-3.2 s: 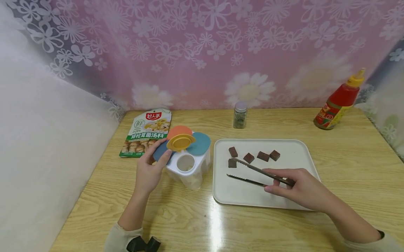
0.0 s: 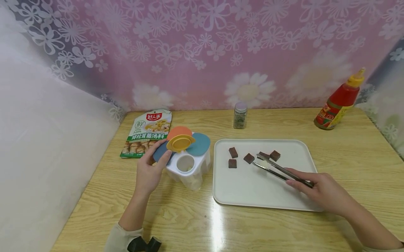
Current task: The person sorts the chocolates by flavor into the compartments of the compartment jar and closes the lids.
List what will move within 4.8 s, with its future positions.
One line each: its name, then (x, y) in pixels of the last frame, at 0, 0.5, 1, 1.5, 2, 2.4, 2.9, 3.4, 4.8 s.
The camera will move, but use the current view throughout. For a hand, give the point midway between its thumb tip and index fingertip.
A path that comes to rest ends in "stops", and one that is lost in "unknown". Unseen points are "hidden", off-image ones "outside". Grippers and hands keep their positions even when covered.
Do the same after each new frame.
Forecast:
metal tongs: (292, 177) (285, 175) (272, 172) (244, 166) (220, 167) (217, 165) (239, 168) (257, 172) (301, 178)
white chocolate square: (265, 165) (257, 161) (242, 159) (215, 156) (191, 160) hidden hidden hidden hidden
right hand: (291, 176) (283, 174) (271, 171) (244, 167) (221, 167) (217, 166) (240, 170) (256, 171) (298, 175)

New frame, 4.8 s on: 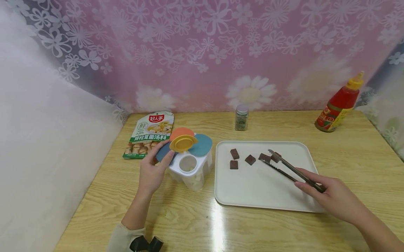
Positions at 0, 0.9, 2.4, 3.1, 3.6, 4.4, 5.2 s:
metal tongs: (302, 179) (327, 182) (342, 195) stops
right hand: (299, 176) (322, 177) (337, 181) (338, 175) (319, 170) (278, 160) (225, 154)

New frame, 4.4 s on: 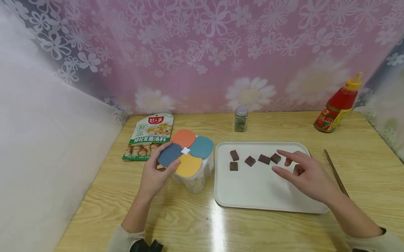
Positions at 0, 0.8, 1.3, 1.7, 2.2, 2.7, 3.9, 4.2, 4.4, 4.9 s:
left hand: (179, 151) (179, 151) (179, 152) (179, 152) (179, 151) (179, 152) (178, 152) (172, 153) stops
right hand: (277, 161) (225, 156) (207, 152) (201, 151) (201, 153) (201, 153) (204, 155) (205, 154) (205, 156) (202, 159)

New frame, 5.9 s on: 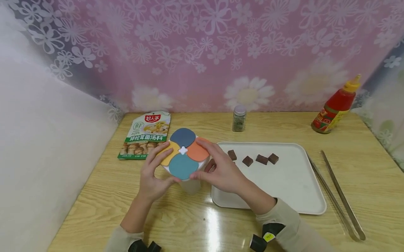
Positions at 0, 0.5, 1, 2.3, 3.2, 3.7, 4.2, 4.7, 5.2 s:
metal tongs: (337, 196) (337, 196) (337, 196) (337, 196) (337, 196) (337, 196) (337, 196) (335, 196) (344, 187)
left hand: (181, 164) (176, 155) (175, 149) stops
right hand: (197, 157) (197, 155) (198, 154) (244, 159) (299, 170) (325, 173) (337, 177) (335, 182) (343, 177)

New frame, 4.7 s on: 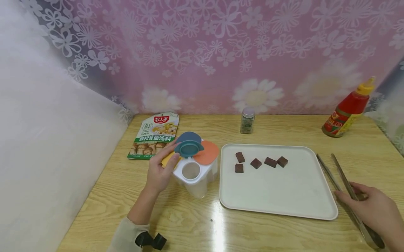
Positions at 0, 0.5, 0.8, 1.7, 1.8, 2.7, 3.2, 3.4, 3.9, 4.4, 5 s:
metal tongs: (348, 200) (358, 190) (351, 185) (321, 180) (319, 181) (315, 177) (303, 174) (297, 173) (272, 170) (239, 175) (234, 178)
dark chocolate square: (282, 162) (282, 162) (282, 162) (282, 162) (282, 162) (282, 157) (268, 153) (261, 151) (232, 152) (200, 163) hidden
right hand: (348, 187) (356, 182) (345, 178) (316, 176) (315, 178) (313, 176) (303, 173) (296, 171) (270, 170) (239, 176) (230, 178)

